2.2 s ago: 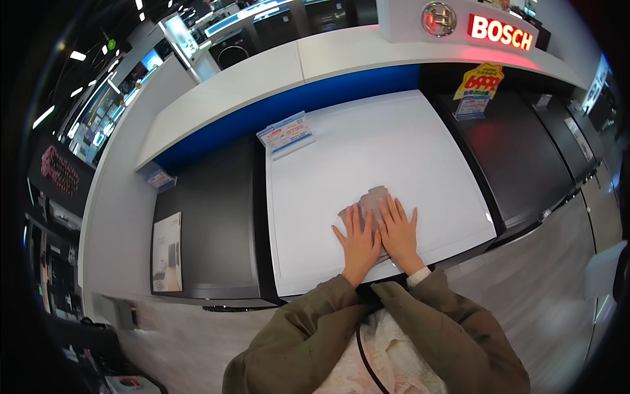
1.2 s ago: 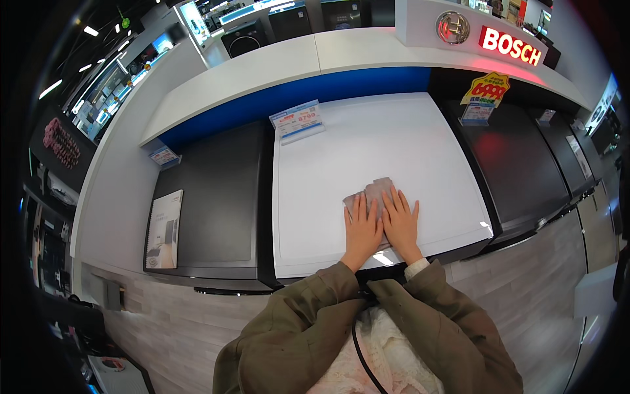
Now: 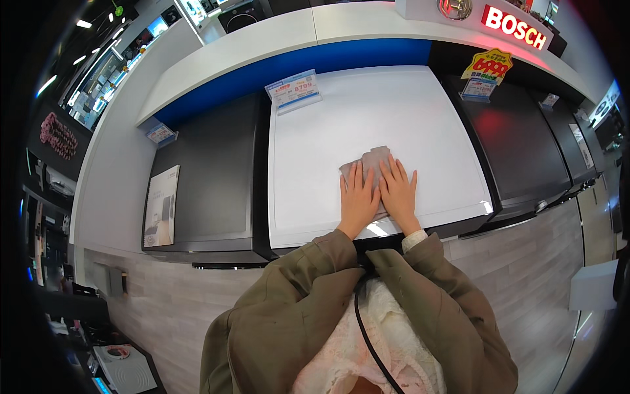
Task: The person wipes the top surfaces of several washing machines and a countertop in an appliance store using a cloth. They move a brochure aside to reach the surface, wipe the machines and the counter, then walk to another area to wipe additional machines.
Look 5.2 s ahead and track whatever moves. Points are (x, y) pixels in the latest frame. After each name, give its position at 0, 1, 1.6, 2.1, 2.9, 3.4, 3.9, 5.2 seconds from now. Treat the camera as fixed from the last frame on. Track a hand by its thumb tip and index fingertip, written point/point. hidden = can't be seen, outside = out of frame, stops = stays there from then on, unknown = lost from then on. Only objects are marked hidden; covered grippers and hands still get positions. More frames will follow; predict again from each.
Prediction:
grey cleaning cloth: (369, 180) (368, 180) (368, 181) (369, 181) (369, 180) (369, 180) (369, 181) (361, 165)

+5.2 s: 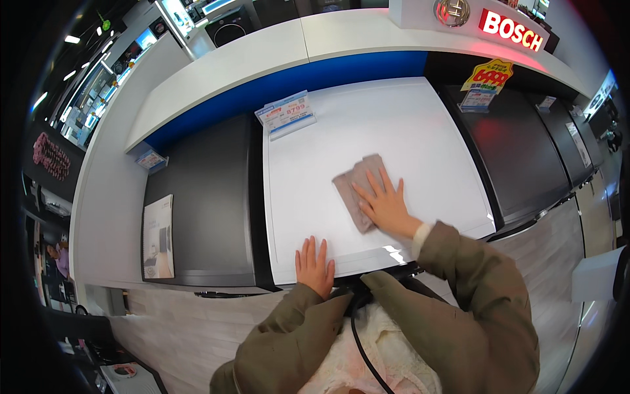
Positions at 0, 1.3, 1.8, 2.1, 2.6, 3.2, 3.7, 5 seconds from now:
grey cleaning cloth: (363, 192) (374, 234) (305, 223) (282, 249) (302, 245) (299, 243) (337, 245) (301, 218)
left hand: (331, 263)/(325, 241) (320, 274)/(308, 252) (286, 307)/(275, 292) (292, 302)/(281, 286) (308, 262)/(298, 244) (292, 285)/(293, 263) (315, 271)/(324, 251) (286, 275)/(273, 259)
right hand: (362, 203)/(357, 183) (373, 254)/(367, 227) (294, 233)/(291, 210) (278, 265)/(270, 242) (323, 257)/(316, 241) (302, 276)/(295, 257) (325, 260)/(328, 246) (301, 240)/(287, 225)

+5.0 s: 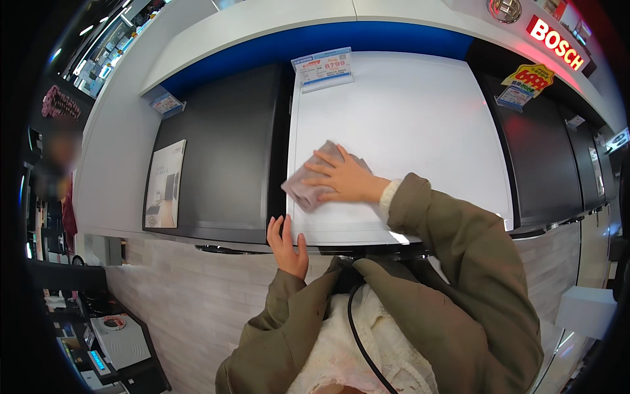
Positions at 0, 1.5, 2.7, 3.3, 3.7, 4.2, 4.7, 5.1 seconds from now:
grey cleaning cloth: (323, 176) (320, 96) (320, 91) (321, 171) (403, 208) (505, 282) (520, 299) (548, 253)
left hand: (299, 236)/(288, 217) (309, 231)/(303, 213) unknown
right hand: (320, 200)/(306, 182) (309, 102)/(312, 89) (315, 100)/(312, 88) (321, 192)/(307, 181) (405, 232)/(393, 215) (516, 286)/(507, 274) (538, 300)/(526, 289) (559, 257)/(551, 244)

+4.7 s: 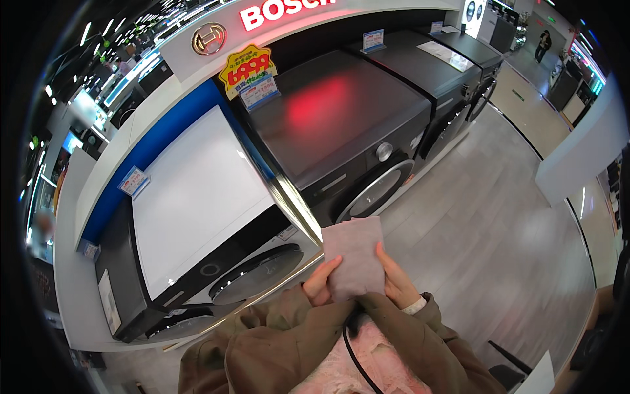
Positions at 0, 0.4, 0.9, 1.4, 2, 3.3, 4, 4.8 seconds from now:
grey cleaning cloth: (353, 258) (372, 184) (355, 144) (335, 132) (333, 140) (351, 116) (336, 102) (313, 76)
left hand: (340, 257)/(350, 251) (360, 194)/(361, 185) (338, 155)/(335, 151) (333, 146)/(319, 133) (341, 141)/(325, 127) (318, 154)/(303, 143) (324, 169)/(314, 160) (330, 172)/(319, 162)
right hand: (379, 243)/(357, 242) (384, 177)/(375, 172) (374, 129)/(363, 117) (361, 119)/(353, 102) (387, 112)/(385, 101) (351, 121)/(347, 100) (325, 115)/(318, 102) (302, 83)/(298, 77)

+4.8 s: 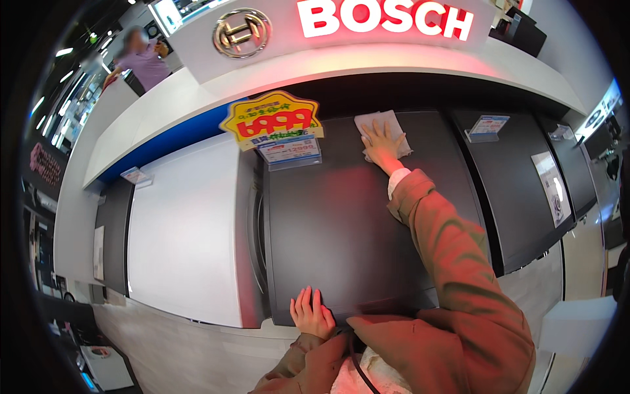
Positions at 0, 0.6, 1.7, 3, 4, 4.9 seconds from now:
grey cleaning cloth: (382, 136) (358, 265) (299, 304) (337, 267) (294, 268) (292, 253)
left hand: (322, 307)/(316, 292) (316, 300)/(310, 288) (269, 345)/(256, 333) (286, 339)/(278, 325) (284, 333)/(277, 318) (280, 338)/(272, 324)
right hand: (363, 140)/(362, 127) (353, 287)/(338, 278) (303, 327)/(285, 322) (346, 288)/(327, 283) (298, 291)/(282, 285) (297, 273)/(282, 268)

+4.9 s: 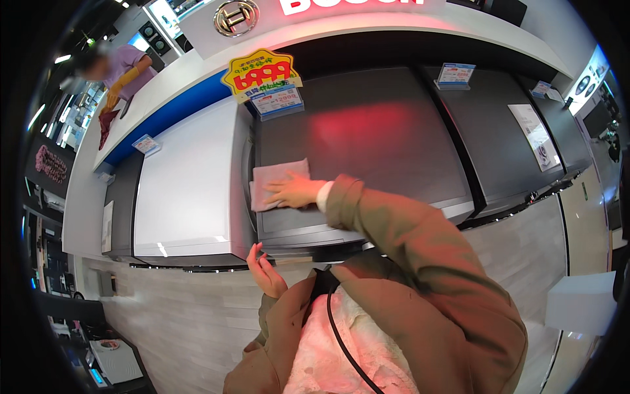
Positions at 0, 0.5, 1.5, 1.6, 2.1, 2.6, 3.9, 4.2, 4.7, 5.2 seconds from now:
grey cleaning cloth: (281, 185) (435, 151) (376, 195) (437, 193) (320, 222) (428, 210) (432, 181) (384, 189) (342, 95) (355, 170)
left hand: (263, 257)/(257, 243) (307, 231)/(305, 213) (305, 239)/(302, 221) (309, 237)/(307, 219) (272, 253)/(270, 237) (295, 236)/(295, 219) (308, 237)/(308, 223) (296, 228)/(292, 215) (303, 228)/(289, 213) (303, 227)/(291, 211)
right hand: (285, 204)/(271, 200) (432, 166)/(422, 154) (388, 218)/(369, 211) (442, 218)/(426, 207) (325, 248)/(309, 246) (432, 232)/(415, 225) (422, 201)/(412, 185) (374, 211)/(361, 198) (329, 104)/(322, 94) (355, 194)/(337, 181)

